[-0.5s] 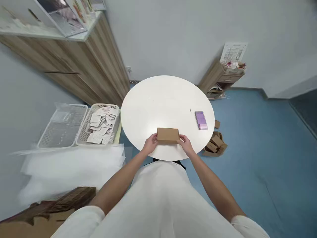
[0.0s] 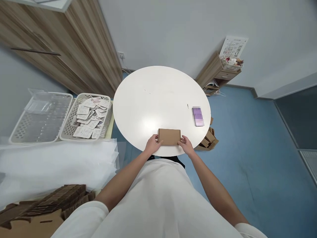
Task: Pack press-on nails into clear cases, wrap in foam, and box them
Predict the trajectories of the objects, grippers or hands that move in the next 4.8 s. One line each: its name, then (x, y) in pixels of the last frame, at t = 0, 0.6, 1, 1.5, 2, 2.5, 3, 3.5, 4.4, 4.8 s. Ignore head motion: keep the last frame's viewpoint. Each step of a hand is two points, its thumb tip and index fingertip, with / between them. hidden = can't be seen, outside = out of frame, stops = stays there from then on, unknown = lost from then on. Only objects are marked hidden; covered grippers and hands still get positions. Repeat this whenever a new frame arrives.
small brown cardboard box: (169, 137) (172, 137) (204, 145) (240, 139) (237, 142) hidden hidden hidden hidden hidden
left hand: (162, 141)/(159, 136) (167, 139)/(164, 133) (207, 141)/(199, 136) (240, 141)/(234, 134) (217, 138)/(212, 134) (180, 136)/(176, 131) (146, 145)/(142, 142) (138, 156)/(132, 152) (79, 145)/(81, 142) (79, 112)/(84, 112)
right hand: (179, 142)/(182, 135) (183, 140)/(182, 133) (217, 144)/(214, 144) (245, 152)/(247, 150) (223, 152)/(221, 148) (195, 135)/(192, 131) (163, 140)/(159, 137) (154, 139)/(152, 138) (97, 133)/(98, 130) (94, 112)/(93, 106)

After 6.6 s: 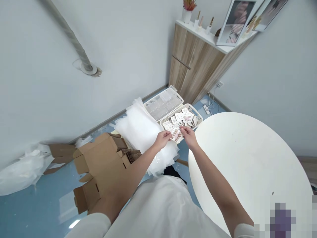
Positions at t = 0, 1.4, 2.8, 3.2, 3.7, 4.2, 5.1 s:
white card of press-on nails: (177, 136) (258, 221) (250, 214) (245, 205) (233, 192) (206, 167) (197, 150)
left hand: (172, 135)/(172, 136) (254, 217)/(247, 213) (248, 211)/(242, 208) (241, 201)/(237, 199) (230, 199)/(230, 184) (203, 170)/(205, 159) (191, 152)/(194, 145)
right hand: (182, 129)/(180, 128) outside/(265, 233) (258, 224)/(263, 212) (248, 220)/(257, 207) (235, 205)/(240, 191) (207, 175)/(211, 163) (194, 158)/(202, 152)

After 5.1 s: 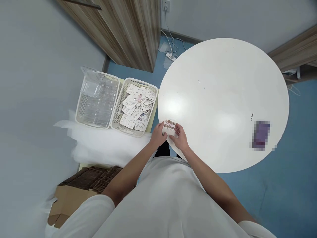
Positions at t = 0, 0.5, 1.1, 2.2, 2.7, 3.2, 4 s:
left hand: (165, 132)/(165, 122) (166, 132)/(166, 121) (167, 135)/(165, 124) (172, 178)/(170, 168) (142, 190)/(141, 179) (110, 164)/(108, 152) (68, 95)/(84, 93)
right hand: (171, 136)/(176, 124) (171, 132)/(177, 120) (177, 138)/(182, 127) (184, 172)/(181, 163) (151, 176)/(150, 164) (116, 138)/(119, 131) (96, 96)/(94, 87)

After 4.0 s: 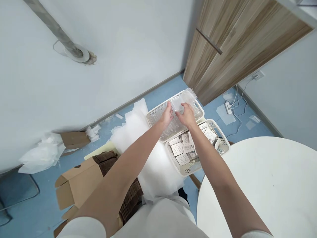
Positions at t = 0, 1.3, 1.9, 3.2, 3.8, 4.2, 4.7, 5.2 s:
clear hinged plastic case: (177, 106) outside outside outside outside outside outside outside
left hand: (167, 102)/(171, 102) outside outside outside outside outside outside outside
right hand: (177, 112)/(181, 104) outside outside outside outside outside outside outside

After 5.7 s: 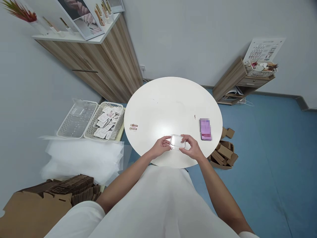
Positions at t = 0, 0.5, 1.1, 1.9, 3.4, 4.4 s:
clear hinged plastic case: (177, 141) (178, 138) (174, 140) (172, 140) (173, 136) (173, 136)
left hand: (172, 149)/(172, 138) (172, 152)/(172, 143) (170, 150)/(168, 143) (168, 150)/(168, 145) (131, 136)/(131, 130) (132, 132)/(133, 123)
right hand: (181, 149)/(183, 141) (186, 136)/(183, 137) (179, 150)/(180, 143) (175, 150)/(178, 143) (147, 142)/(146, 137) (138, 132)/(140, 125)

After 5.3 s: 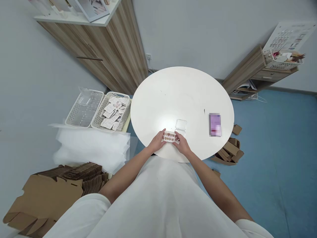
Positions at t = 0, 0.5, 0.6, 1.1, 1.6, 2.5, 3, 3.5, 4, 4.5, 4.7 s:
white card of press-on nails: (169, 137) (179, 136) (180, 134) (179, 134) (179, 135) (181, 140) (185, 146) (184, 145) (184, 143) (184, 140) (184, 140)
clear hinged plastic case: (181, 129) (181, 129) (181, 129) (181, 129) (180, 130) (181, 135) (185, 141) (185, 142) (185, 143) (184, 140) (184, 140)
left hand: (166, 142)/(166, 130) (175, 141)/(177, 130) (175, 140)/(177, 130) (175, 139)/(177, 130) (174, 139)/(172, 133) (177, 139)/(177, 139) (180, 146)/(179, 144) (180, 144)/(180, 142) (181, 144)/(180, 142) (181, 145)/(179, 144) (182, 145)/(179, 148)
right hand: (173, 142)/(174, 131) (182, 141)/(183, 132) (182, 140)/(184, 131) (182, 141)/(183, 131) (184, 142)/(187, 131) (186, 145)/(186, 135) (191, 138)/(189, 134) (192, 141)/(188, 135) (191, 143)/(189, 135) (188, 144)/(187, 139) (187, 144)/(187, 139)

